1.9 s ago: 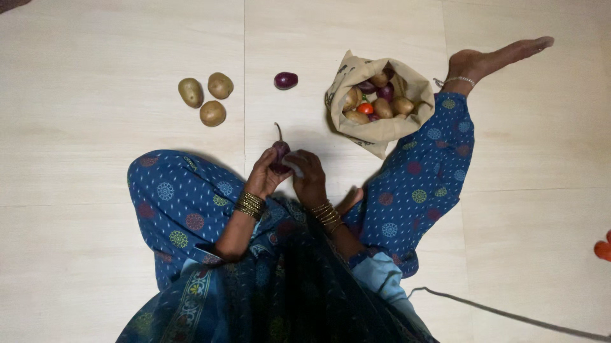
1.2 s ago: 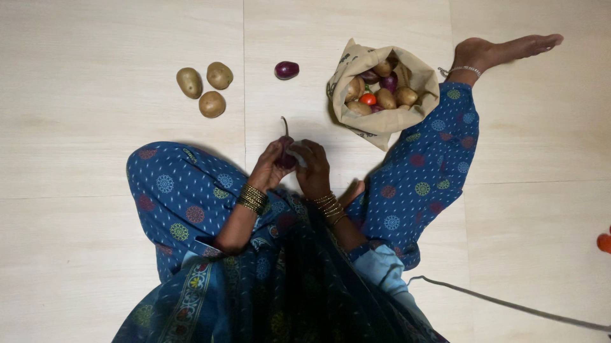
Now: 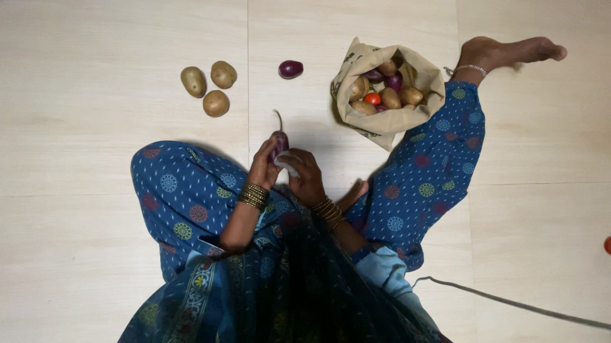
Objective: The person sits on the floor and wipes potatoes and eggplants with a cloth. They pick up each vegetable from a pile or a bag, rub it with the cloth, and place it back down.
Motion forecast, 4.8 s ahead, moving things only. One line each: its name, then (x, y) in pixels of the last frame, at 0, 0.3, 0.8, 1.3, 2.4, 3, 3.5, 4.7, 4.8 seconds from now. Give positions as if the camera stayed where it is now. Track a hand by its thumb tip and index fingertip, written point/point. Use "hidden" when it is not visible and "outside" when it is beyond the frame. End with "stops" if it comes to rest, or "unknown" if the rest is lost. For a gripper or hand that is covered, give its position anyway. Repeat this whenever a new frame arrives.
large eggplant with curved stem: (279, 147) (286, 150) (286, 146) (289, 149) stops
small grey cloth: (287, 165) (307, 154) (309, 153) (313, 151) (304, 155) stops
left hand: (272, 140)/(278, 137) (281, 145)/(284, 141) (280, 144)/(285, 139) (286, 149)/(284, 140) (284, 147)/(290, 139) (282, 144)/(291, 139) (285, 148)/(293, 143) (281, 141)/(294, 141) (281, 142)/(291, 141)
right hand: (290, 168)/(282, 156) (304, 156)/(300, 143) (307, 153)/(308, 140) (310, 150)/(310, 139) (306, 160)/(298, 144) stops

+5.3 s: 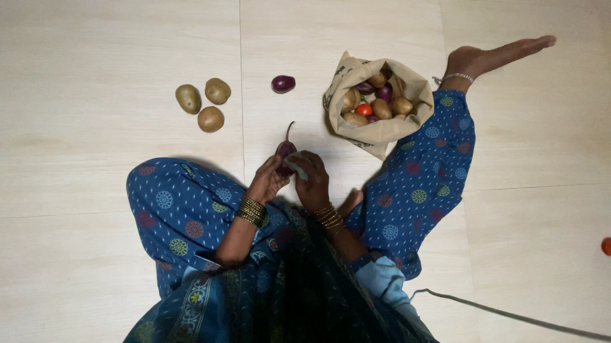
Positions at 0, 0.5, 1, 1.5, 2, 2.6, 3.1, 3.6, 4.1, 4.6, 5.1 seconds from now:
large eggplant with curved stem: (285, 158) (274, 152) (257, 95) (256, 80) stops
small grey cloth: (297, 168) (297, 165) (296, 141) (299, 139) (374, 120) (349, 135) (287, 161) (294, 154) (285, 166) (294, 161) (290, 163)
brown potato: (355, 119) (355, 119) (355, 119) (355, 119) (334, 125) (306, 134) (277, 157) (283, 157) (280, 154) stops
left hand: (277, 157)/(285, 153) (271, 155)/(271, 149) (266, 94)/(253, 97) (275, 86)/(240, 76) (367, 132)/(364, 117) (297, 127)/(310, 121) (268, 149)/(282, 143) (270, 153)/(287, 150) (271, 150)/(280, 143) (268, 148)/(273, 148) (270, 153)/(275, 144)
right hand: (301, 172)/(292, 156) (296, 170)/(291, 156) (295, 143)/(293, 132) (299, 141)/(295, 126) (374, 122)/(378, 109) (344, 134)/(349, 122) (291, 170)/(282, 152) (295, 164)/(289, 147) (287, 169)/(279, 155) (290, 163)/(288, 151) (289, 165)/(286, 152)

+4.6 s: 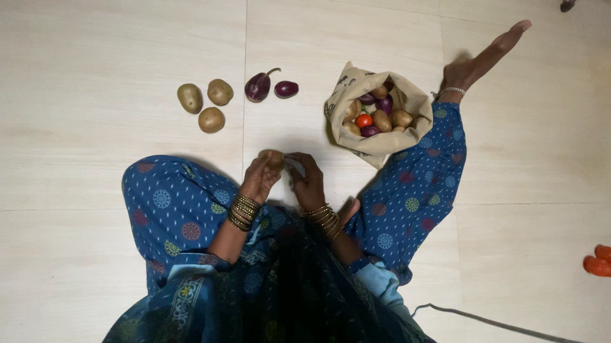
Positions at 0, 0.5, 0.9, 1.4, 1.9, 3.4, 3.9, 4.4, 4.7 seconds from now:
small grey cloth: (295, 167) (291, 168) (297, 161) (306, 159) (304, 159) (293, 168) (301, 154) (327, 142) (339, 145)
brown potato: (272, 160) (275, 157) (285, 161) (291, 165) (292, 167) (275, 162) (283, 153) (302, 148) (312, 152)
left hand: (269, 153)/(273, 153) (270, 158)/(276, 149) (276, 161)/(284, 150) (282, 164)/(291, 155) (282, 166)/(291, 157) (267, 152)/(279, 150) (272, 144)/(285, 140) (298, 142)/(305, 130) (313, 150)/(316, 135)
right hand: (291, 168)/(289, 156) (290, 171)/(287, 158) (300, 170)/(294, 153) (304, 161)/(300, 149) (304, 160)/(299, 150) (294, 172)/(288, 158) (301, 157)/(296, 141) (323, 141)/(327, 129) (337, 145)/(336, 133)

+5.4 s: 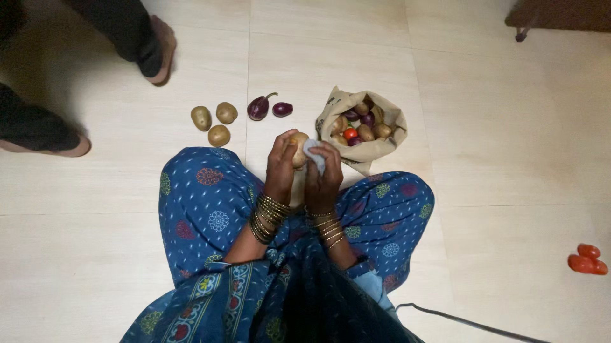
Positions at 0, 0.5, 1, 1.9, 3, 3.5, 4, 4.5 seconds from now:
small grey cloth: (314, 154) (287, 161) (291, 161) (303, 158) (285, 171) (296, 168) stops
brown potato: (298, 149) (283, 148) (282, 155) (287, 163) (279, 156) (279, 159) (286, 155) (289, 155)
left hand: (293, 143)/(298, 131) (274, 144)/(281, 135) (271, 146)/(284, 145) (279, 149)/(293, 151) (272, 148)/(280, 146) (277, 154)/(275, 152) (278, 153)/(282, 149) (284, 153)/(291, 148)
right hand: (311, 160)/(312, 151) (288, 172)/(284, 159) (291, 170)/(289, 158) (303, 163)/(302, 151) (290, 180)/(282, 166) (295, 174)/(293, 161) stops

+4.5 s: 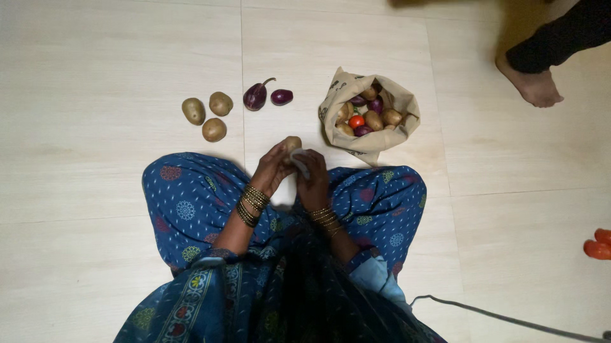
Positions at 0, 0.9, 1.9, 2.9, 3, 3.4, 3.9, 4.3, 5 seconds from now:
small grey cloth: (300, 162) (299, 161) (311, 157) (316, 155) (317, 156) (310, 160) (308, 160) (313, 160) (304, 162)
brown potato: (290, 149) (287, 151) (295, 160) (299, 156) (300, 156) (296, 154) (292, 153) (274, 139) (205, 103)
left hand: (284, 148)/(292, 141) (280, 148)/(288, 142) (291, 152)/(294, 145) (292, 155)/(293, 148) (294, 155)/(295, 149) (289, 152)/(298, 148) (281, 147)/(293, 143) (284, 140)/(278, 135) (223, 119)/(205, 100)
right hand: (301, 171)/(298, 156) (299, 168)/(296, 156) (308, 162)/(305, 148) (313, 159)/(311, 145) (313, 158)/(312, 145) (308, 164)/(305, 149) (305, 165)/(302, 152) (310, 161)/(309, 150) (302, 163)/(300, 152)

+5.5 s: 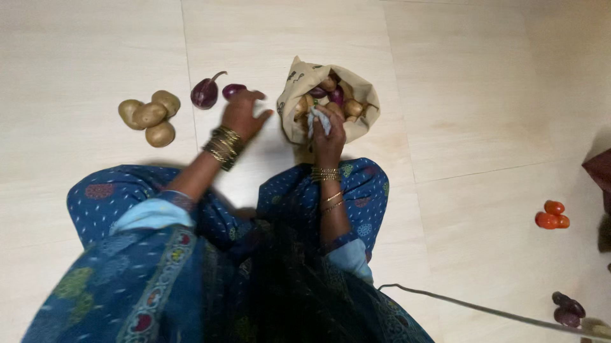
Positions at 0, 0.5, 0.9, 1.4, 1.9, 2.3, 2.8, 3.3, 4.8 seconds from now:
small grey cloth: (319, 120) (339, 118) (345, 130) (341, 138) (286, 140) (255, 139) (246, 145) (246, 145) (240, 155)
small eggplant with thin stem: (322, 126) (326, 127) (328, 127) (328, 125) (266, 152) (233, 160) (228, 157) (227, 156) (219, 150)
left hand: (270, 114)/(263, 101) (323, 135)/(322, 118) (328, 136)/(324, 120) (330, 118)/(329, 110) (267, 146)/(271, 134) (231, 158)/(239, 141) (234, 157)/(235, 137) (228, 153)/(234, 137) (222, 149)/(226, 136)
right hand: (316, 120)/(319, 109) (338, 118)/(340, 106) (350, 120)/(356, 112) (346, 129)/(344, 122) (287, 131)/(292, 117) (251, 143)/(249, 126) (249, 158)/(239, 140) (248, 159)/(239, 142) (246, 168)/(236, 151)

